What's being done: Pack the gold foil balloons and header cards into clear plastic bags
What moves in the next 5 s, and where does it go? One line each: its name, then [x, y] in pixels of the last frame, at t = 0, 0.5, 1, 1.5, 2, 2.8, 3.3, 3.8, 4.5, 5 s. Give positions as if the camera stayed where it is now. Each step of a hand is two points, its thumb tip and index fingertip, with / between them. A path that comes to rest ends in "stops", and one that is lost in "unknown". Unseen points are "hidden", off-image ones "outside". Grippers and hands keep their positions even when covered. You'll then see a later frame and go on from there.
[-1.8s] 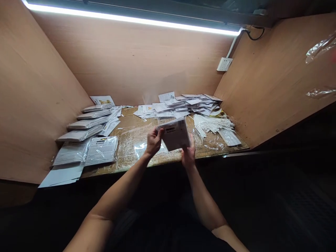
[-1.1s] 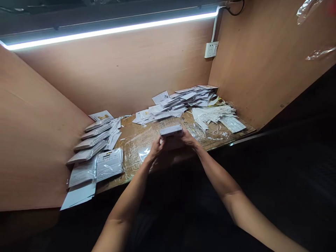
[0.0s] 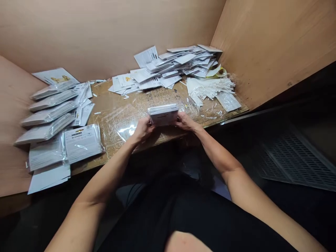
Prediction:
stack of carded balloons in a clear bag: [164, 115] [175, 117] [174, 108] [173, 107] [173, 118] [170, 117] [172, 117] [40, 91] [37, 91] [37, 91]
stack of white cards with gold balloons: [84, 106] [84, 106] [84, 106] [84, 106] [84, 106] [84, 106] [84, 106] [84, 106] [84, 106] [90, 94]
left hand: [158, 123]/[156, 120] [174, 113]/[172, 103] [179, 110]/[178, 99] [178, 110]/[178, 100] [161, 142]/[173, 130] [165, 119]/[163, 127] [154, 128]/[159, 121] outside unknown
right hand: [171, 122]/[170, 117] [184, 128]/[188, 116] [174, 131]/[169, 132] [173, 131]/[172, 133] [208, 153]/[205, 150] [187, 119]/[186, 121] [169, 120]/[170, 116] [158, 135]/[158, 134] [79, 92]/[93, 102] unknown

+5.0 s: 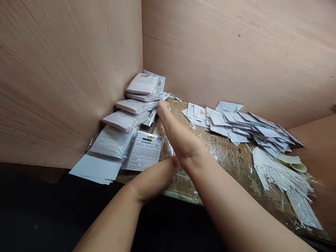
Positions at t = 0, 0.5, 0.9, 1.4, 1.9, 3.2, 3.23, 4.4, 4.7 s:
stack of white cards with gold balloons: [173, 111] [188, 107] [222, 130] [214, 135] [214, 136] [202, 134] [202, 133] [216, 161] [211, 142]
small bunch of white balloon cards: hidden hidden hidden hidden [224, 139] [223, 137] [223, 136] [247, 125] [237, 165]

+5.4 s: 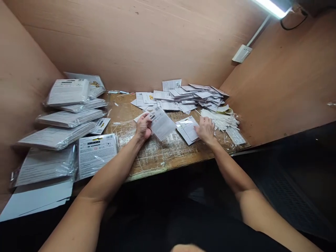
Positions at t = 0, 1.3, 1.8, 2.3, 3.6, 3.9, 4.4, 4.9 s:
stack of white cards with gold balloons: [161, 123] [146, 117] [153, 116] [156, 118] [144, 101] [135, 107] [132, 115] [125, 98]
white header card with gold balloon: [92, 83] [92, 83] [92, 83] [92, 83] [92, 83] [92, 83] [79, 76] hidden
right hand: [193, 124]/[196, 119] [154, 111]/[155, 116] [164, 111]/[165, 117] [166, 115]/[164, 116] unknown

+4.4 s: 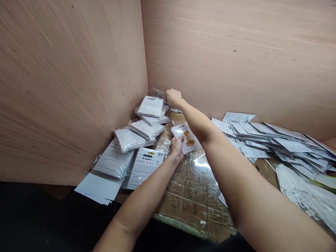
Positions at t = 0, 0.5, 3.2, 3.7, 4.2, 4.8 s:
stack of white cards with gold balloons: [186, 138] [192, 124] [262, 217] [271, 234] outside outside
left hand: [184, 137]/[184, 133] [191, 127]/[186, 120] unknown
right hand: [168, 96]/[168, 96] [220, 132]/[223, 136] outside/[266, 206] outside/[270, 229] outside outside/[281, 242]

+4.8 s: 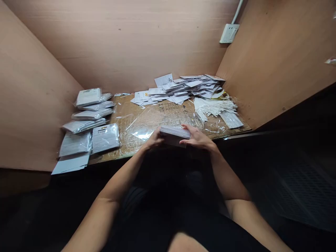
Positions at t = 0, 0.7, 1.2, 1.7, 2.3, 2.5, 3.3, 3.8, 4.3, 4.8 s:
stack of white cards with gold balloons: [175, 136] [196, 151] [182, 150] [190, 163] [192, 166] [190, 167] [179, 148] [184, 148] [175, 175] [179, 164]
clear plastic bag: [144, 127] [160, 142] [162, 145] [165, 145] [143, 131] [167, 136] [159, 149] [162, 149] [174, 143] [166, 140]
left hand: [171, 140]/[168, 133] [164, 145]/[165, 139] [155, 155]/[150, 154] [165, 150]/[164, 153] [149, 131]/[150, 120] [164, 137]/[166, 135] [153, 146]/[149, 142] [163, 160]/[160, 158] [165, 148]/[167, 152] [165, 152]/[165, 155]
right hand: [179, 144]/[179, 129] [198, 154]/[197, 151] [184, 151]/[183, 149] [195, 162]/[190, 158] [200, 167]/[193, 159] [197, 167]/[192, 160] [183, 151]/[180, 147] [188, 151]/[186, 147] [183, 173]/[175, 172] [183, 164]/[178, 160]

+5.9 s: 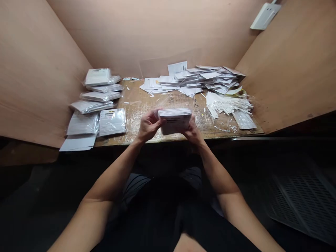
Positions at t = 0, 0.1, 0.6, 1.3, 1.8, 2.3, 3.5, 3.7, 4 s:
stack of white cards with gold balloons: [175, 120] [173, 121] [171, 118] [169, 111] [177, 117] [178, 117] [175, 117] [176, 126] [176, 126]
clear plastic bag: [175, 98] [173, 111] [172, 115] [169, 113] [178, 120] [178, 121] [175, 121] [176, 133] [176, 132]
left hand: [165, 123]/[161, 113] [167, 121]/[163, 112] [164, 121]/[162, 114] [167, 118]/[165, 119] [175, 117]/[174, 109] [178, 119]/[180, 108] [178, 126]/[183, 117] [169, 135]/[178, 128] [163, 147]/[170, 141]
right hand: [177, 133]/[182, 119] [177, 126]/[180, 113] [179, 120]/[178, 118] [177, 124]/[178, 119] [184, 131]/[186, 125] [174, 139]/[173, 140] [187, 156]/[185, 157] [215, 178]/[215, 183] [194, 148]/[188, 142]

